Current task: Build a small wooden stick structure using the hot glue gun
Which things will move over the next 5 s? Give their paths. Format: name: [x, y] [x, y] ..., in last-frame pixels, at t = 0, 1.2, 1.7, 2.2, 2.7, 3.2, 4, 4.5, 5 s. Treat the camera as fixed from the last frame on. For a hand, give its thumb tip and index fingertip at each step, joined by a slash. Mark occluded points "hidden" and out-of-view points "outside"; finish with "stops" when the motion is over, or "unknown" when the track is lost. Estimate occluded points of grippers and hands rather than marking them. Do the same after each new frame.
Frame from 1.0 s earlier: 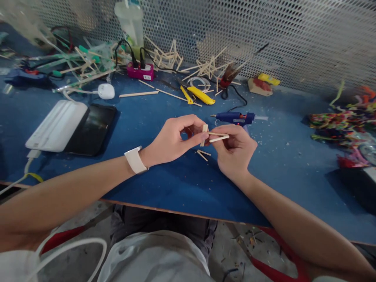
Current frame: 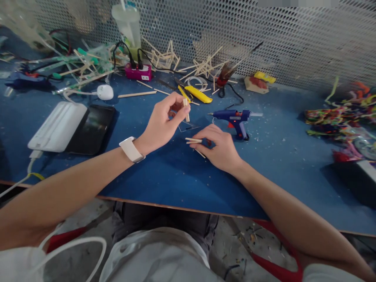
short flat wooden stick piece: [186, 110] [184, 111] [190, 121] stops
V-shaped wooden stick pair: [194, 140] [181, 151] stops
blue hot glue gun: [234, 117] [235, 113] [233, 122] [229, 122] stops
left hand: [198, 106]/[187, 115] [192, 108]/[191, 116] [195, 118]/[198, 124] [194, 121]/[199, 125] stops
right hand: [191, 142]/[191, 142] [221, 121]/[228, 126] [223, 124]/[214, 135] [222, 122]/[221, 137] [218, 123]/[221, 138] [217, 124]/[220, 136] stops

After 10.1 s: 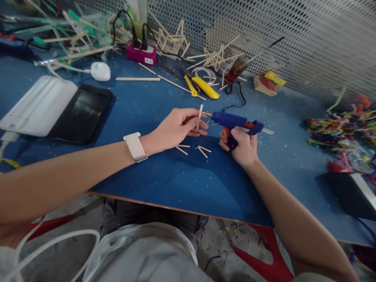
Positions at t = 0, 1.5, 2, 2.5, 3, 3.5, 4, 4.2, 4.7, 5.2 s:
short flat wooden stick piece: [200, 116] [201, 114] [187, 97] [189, 101] [191, 104] [193, 103] [195, 105] [197, 103] [204, 110] [212, 117]
V-shaped wooden stick pair: [183, 148] [183, 148] [183, 148] [183, 148] [183, 148] [183, 148] [184, 147] [201, 125] [224, 111] [235, 114]
blue hot glue gun: [239, 122] [240, 124] [253, 113] [246, 115] stops
left hand: [201, 118]/[208, 123] [201, 118]/[208, 121] [189, 99]/[197, 99] [190, 101]/[198, 101] [193, 104]/[200, 102] [193, 104]/[201, 106] [194, 104]/[201, 109] [196, 106]/[201, 111] [209, 116]/[206, 115] [215, 123]/[214, 120]
right hand: [229, 126]/[227, 136] [219, 130]/[225, 140] [228, 121]/[238, 124] [264, 106]/[280, 94] [222, 134]/[225, 139] [201, 139]/[196, 141] [188, 141]/[185, 144] [199, 131]/[200, 128] [220, 115]/[218, 119] [230, 116]/[224, 122]

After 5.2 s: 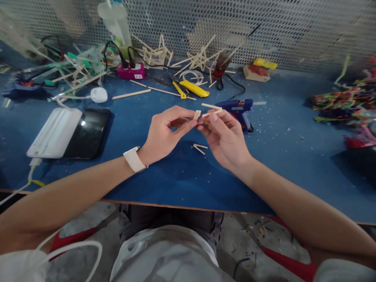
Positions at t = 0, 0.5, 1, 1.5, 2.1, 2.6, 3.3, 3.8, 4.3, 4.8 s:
short flat wooden stick piece: [197, 116] [197, 117] [198, 118] [198, 118] [199, 118] [199, 120] [198, 121] [199, 122] [199, 128] [199, 129]
V-shaped wooden stick pair: [212, 110] [212, 112] [212, 113] [212, 112] [212, 112] [212, 112] [212, 113] [212, 114] [213, 118] [214, 119]
left hand: [199, 121]/[200, 118] [204, 123]/[199, 123] [202, 122]/[200, 123] [202, 123]/[199, 124] [203, 123]/[200, 124] [201, 124]/[201, 125] [199, 125]/[201, 123] [200, 126]/[203, 124] [201, 127]/[205, 127] [201, 128]/[206, 128]
right hand: [209, 112]/[209, 118] [209, 116]/[205, 120] [210, 116]/[205, 120] [209, 118]/[205, 119] [208, 118]/[205, 120] [208, 120]/[207, 121] [207, 120]/[206, 121] [210, 117]/[210, 121] [207, 125]/[209, 123] [207, 124]/[208, 122]

